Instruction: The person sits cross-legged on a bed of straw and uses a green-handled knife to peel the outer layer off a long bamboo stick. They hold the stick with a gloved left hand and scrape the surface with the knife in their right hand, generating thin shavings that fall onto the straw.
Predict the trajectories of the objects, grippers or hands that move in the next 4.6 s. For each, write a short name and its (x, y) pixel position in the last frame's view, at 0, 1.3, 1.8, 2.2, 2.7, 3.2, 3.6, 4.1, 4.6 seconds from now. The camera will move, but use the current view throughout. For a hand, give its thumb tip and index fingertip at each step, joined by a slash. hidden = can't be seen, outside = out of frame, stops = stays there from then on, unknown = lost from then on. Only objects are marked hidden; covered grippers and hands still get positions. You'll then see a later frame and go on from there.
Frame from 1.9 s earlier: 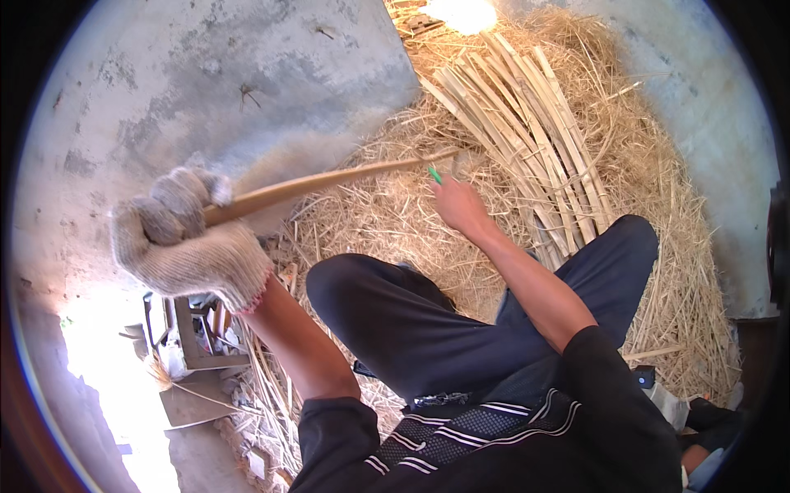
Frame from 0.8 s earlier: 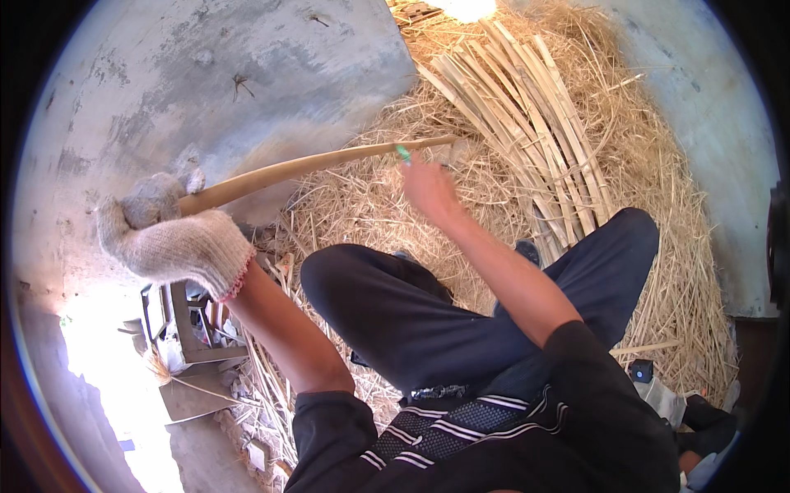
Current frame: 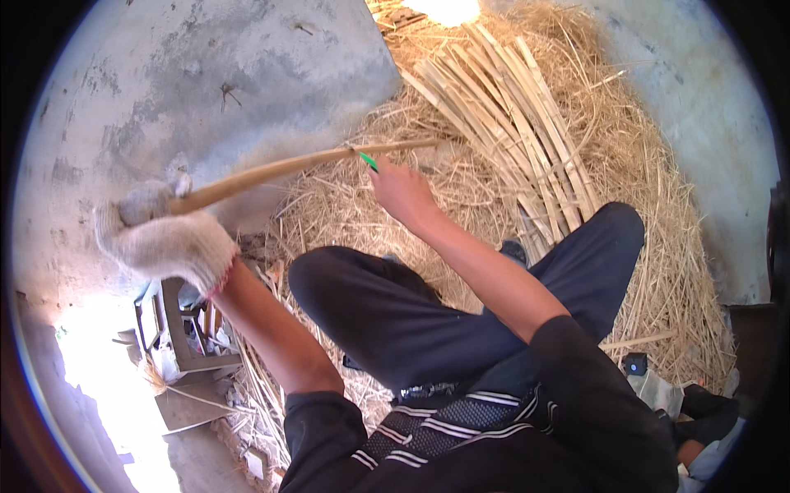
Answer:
long bamboo stick: (302, 161) (332, 143) (337, 136) (324, 136) (319, 134) (319, 141) (320, 140) (330, 131) (320, 136)
green-handled knife: (367, 160) (427, 161) (422, 147) (411, 144) (386, 150) (385, 149) (386, 149) (400, 144) (421, 157)
left hand: (108, 213)/(128, 230) (97, 153)/(120, 188) (107, 120)/(123, 158) (103, 119)/(125, 153) (96, 138)/(116, 143) (97, 151)/(116, 175) (100, 141)/(114, 174) (104, 112)/(114, 156) (111, 117)/(120, 161)
right hand: (378, 181)/(386, 177) (427, 171)/(435, 173) (428, 163)/(432, 164) (414, 153)/(422, 160) (392, 167)/(403, 173) (386, 166)/(398, 174) (390, 163)/(400, 169) (404, 161)/(414, 167) (415, 161)/(415, 172)

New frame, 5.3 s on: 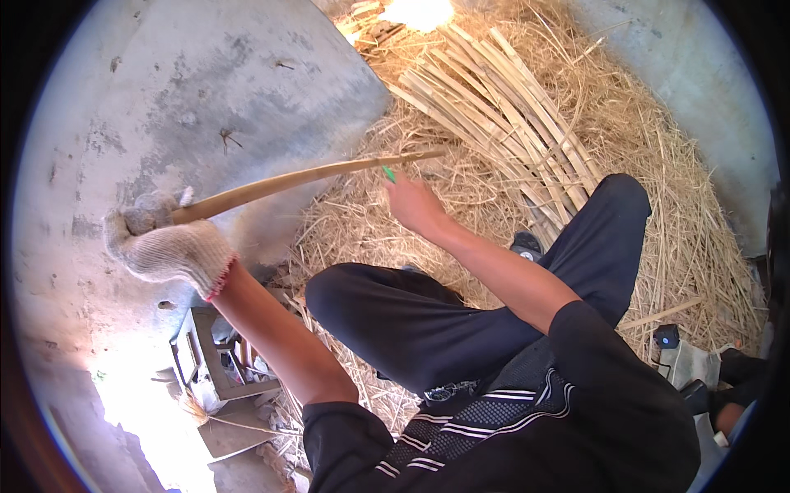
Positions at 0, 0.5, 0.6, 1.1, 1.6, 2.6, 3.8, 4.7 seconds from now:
long bamboo stick: (307, 175) (306, 175) (309, 167) (307, 188) (310, 192) (271, 222) (280, 212) (283, 202)
green-handled knife: (388, 173) (419, 165) (418, 159) (377, 186) (372, 197) (370, 179) (386, 172) (425, 213)
left hand: (117, 215)/(137, 239) (114, 209)/(134, 237) (118, 201)/(140, 233) (135, 215)/(155, 254) (118, 225)/(149, 251) (125, 241)/(159, 251) (126, 215)/(169, 254) (122, 234)/(157, 259)
right hand: (387, 182)/(395, 180) (420, 176)/(428, 175) (424, 172)/(432, 169) (371, 208)/(385, 200) (380, 215)/(393, 211) (376, 202)/(388, 194) (395, 199)/(407, 195) (426, 221)/(441, 217)

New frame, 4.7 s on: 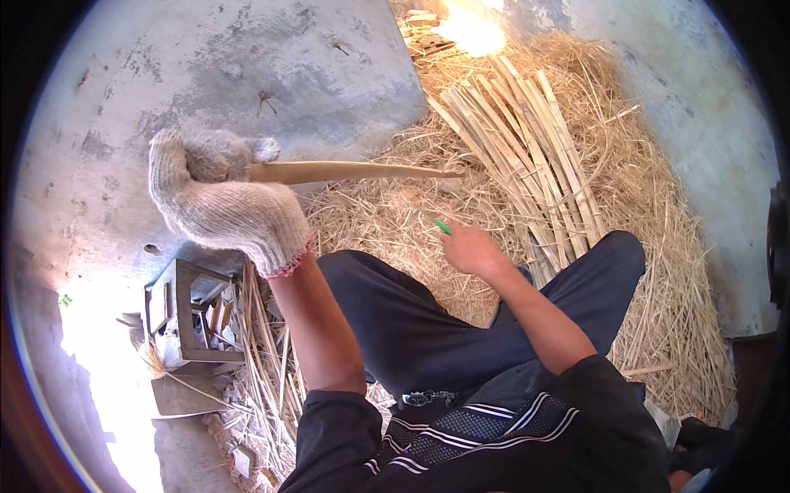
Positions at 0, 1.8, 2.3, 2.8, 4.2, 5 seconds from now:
long bamboo stick: (351, 170) (329, 190) (343, 176) (325, 180) (322, 187) (304, 200)
green-handled knife: (441, 226) (407, 192) (441, 191) (405, 185) (439, 187) (440, 188)
left hand: (168, 144)/(199, 183) (167, 178)/(204, 217) (176, 156)/(208, 199) (177, 160)/(195, 202) (176, 156)/(211, 182) (182, 168)/(218, 208)
right hand: (441, 234)/(454, 234) (418, 208)/(425, 211) (438, 202)/(448, 205) (403, 200)/(416, 204) (437, 200)/(447, 209) (438, 198)/(446, 200)

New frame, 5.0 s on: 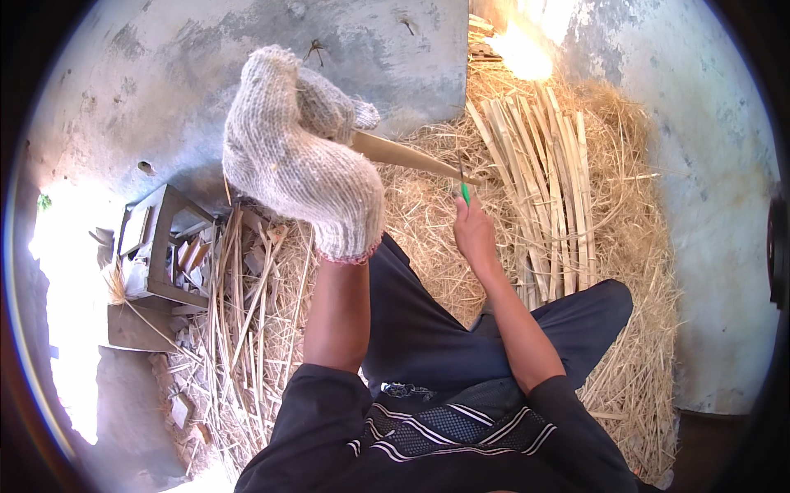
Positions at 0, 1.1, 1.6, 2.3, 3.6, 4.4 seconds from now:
long bamboo stick: (405, 157) (369, 164) (394, 166) (380, 206) (465, 227) (482, 221)
green-handled knife: (464, 190) (424, 191) (423, 192) (420, 223) (444, 243) (432, 244)
left hand: (266, 65)/(292, 129) (215, 117)/(242, 167) (241, 101)/(268, 153) (185, 164)/(237, 190) (216, 198)/(301, 264) (269, 150)/(301, 243)
right hand: (460, 198)/(465, 203) (427, 207)/(433, 219) (424, 208)/(432, 215) (434, 249)/(427, 225) (447, 270)/(456, 264) (436, 277)/(439, 258)

